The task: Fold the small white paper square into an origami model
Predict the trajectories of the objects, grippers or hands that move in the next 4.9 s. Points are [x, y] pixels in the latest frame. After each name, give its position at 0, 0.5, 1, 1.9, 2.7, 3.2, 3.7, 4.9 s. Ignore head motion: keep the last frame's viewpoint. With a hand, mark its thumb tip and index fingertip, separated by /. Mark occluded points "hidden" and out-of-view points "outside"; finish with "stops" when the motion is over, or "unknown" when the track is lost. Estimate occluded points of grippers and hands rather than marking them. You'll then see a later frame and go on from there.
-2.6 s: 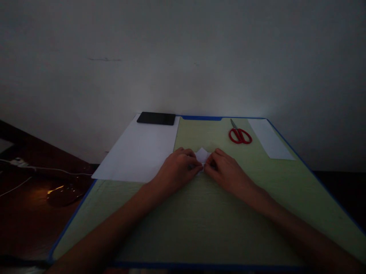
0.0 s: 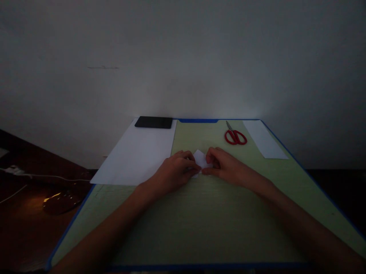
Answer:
small white folded origami paper: [200, 162] [200, 162] [200, 162] [198, 160] [198, 161] [203, 164] [207, 170] [208, 172]
left hand: [196, 170]/[201, 171] [197, 170]/[201, 171] [196, 169]/[201, 170] [190, 160]/[197, 158] [193, 166]/[189, 160] [195, 171]/[194, 151] [200, 174]/[204, 171] [200, 170]/[202, 160]
right hand: [205, 171]/[209, 163] [209, 171]/[209, 162] [209, 170]/[207, 163] [203, 168]/[198, 167] [202, 169]/[195, 156] [202, 169]/[202, 156] [206, 165]/[213, 161] [207, 165]/[202, 160]

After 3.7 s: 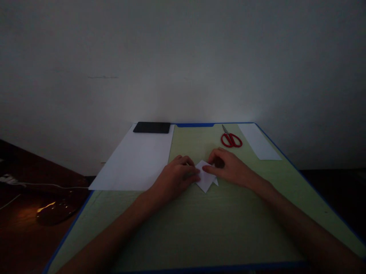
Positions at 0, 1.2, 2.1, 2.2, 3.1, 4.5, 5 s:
left hand: [198, 179]/[201, 175] [197, 174]/[199, 164] [197, 175]/[202, 169] [197, 174]/[202, 168] [198, 174]/[203, 170] [198, 173]/[201, 173] [199, 174]/[202, 173]
right hand: [203, 169]/[210, 165] [204, 169]/[200, 164] [202, 166]/[201, 163] [201, 166]/[199, 165] [211, 173]/[205, 168] [223, 180]/[214, 177] [225, 182]/[212, 179]

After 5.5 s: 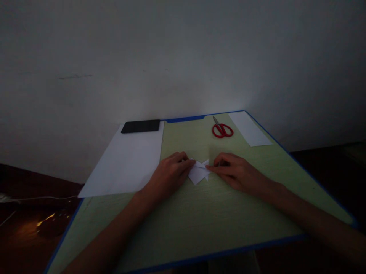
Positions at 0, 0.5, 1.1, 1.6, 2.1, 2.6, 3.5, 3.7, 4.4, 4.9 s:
small white folded origami paper: [198, 171] [198, 171] [198, 171] [198, 171] [199, 170] [201, 170] [196, 157] [194, 155] [199, 157] [195, 165]
left hand: [191, 167]/[196, 163] [191, 166]/[196, 164] [190, 167]/[199, 162] [191, 166]/[199, 161] [191, 166]/[199, 160] [192, 169]/[195, 163] [193, 164]/[192, 161] [189, 156]/[187, 151] [196, 162]/[188, 160] [186, 165]/[187, 159]
right hand: [217, 172]/[204, 171] [215, 171]/[210, 168] [219, 175]/[209, 173] [220, 176]/[206, 174] [214, 171]/[212, 170] [212, 161]/[210, 158] [201, 145]/[199, 146] [203, 144]/[202, 145] [201, 142]/[200, 143] [204, 154]/[204, 154]

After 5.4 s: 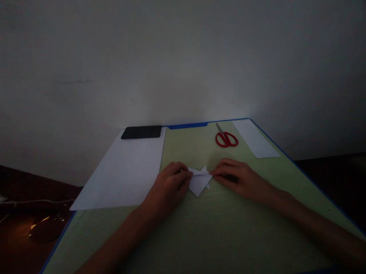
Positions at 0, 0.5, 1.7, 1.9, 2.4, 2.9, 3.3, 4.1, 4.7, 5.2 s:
left hand: [189, 178]/[195, 176] [189, 179]/[196, 177] [187, 182]/[197, 175] [186, 182]/[196, 176] [184, 184]/[191, 176] [183, 183]/[191, 176] [182, 183]/[190, 176] [183, 183]/[192, 175] [183, 181]/[193, 174] [188, 172]/[191, 173]
right hand: [215, 178]/[210, 178] [217, 182]/[211, 181] [219, 186]/[211, 184] [220, 186]/[212, 184] [221, 184]/[214, 182] [217, 187]/[207, 183] [215, 186]/[208, 186] [211, 192]/[204, 188] [216, 191]/[208, 191] [212, 191]/[203, 188]

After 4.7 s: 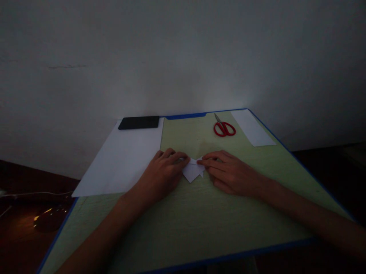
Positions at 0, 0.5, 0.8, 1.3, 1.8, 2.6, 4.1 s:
left hand: [182, 168]/[191, 161] [186, 160]/[189, 161] [186, 160]/[191, 158] [186, 160]/[189, 160] [188, 169]/[191, 162] [187, 172]/[191, 166] [189, 177]/[195, 171]
right hand: [213, 176]/[206, 177] [209, 177]/[201, 174] [209, 177]/[195, 169] [210, 177]/[194, 169] [211, 178]/[194, 167] [213, 177]/[196, 169] [211, 161]/[201, 154]

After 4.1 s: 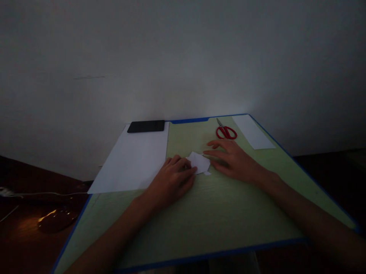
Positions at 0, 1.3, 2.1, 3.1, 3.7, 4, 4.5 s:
left hand: [193, 177]/[199, 171] [207, 196]/[205, 176] [210, 195]/[208, 174] stops
right hand: [214, 162]/[205, 156] [205, 162]/[201, 155] [205, 161]/[202, 157] [201, 159]/[196, 156] [198, 160]/[198, 161] [204, 163]/[198, 162] [206, 170]/[200, 166]

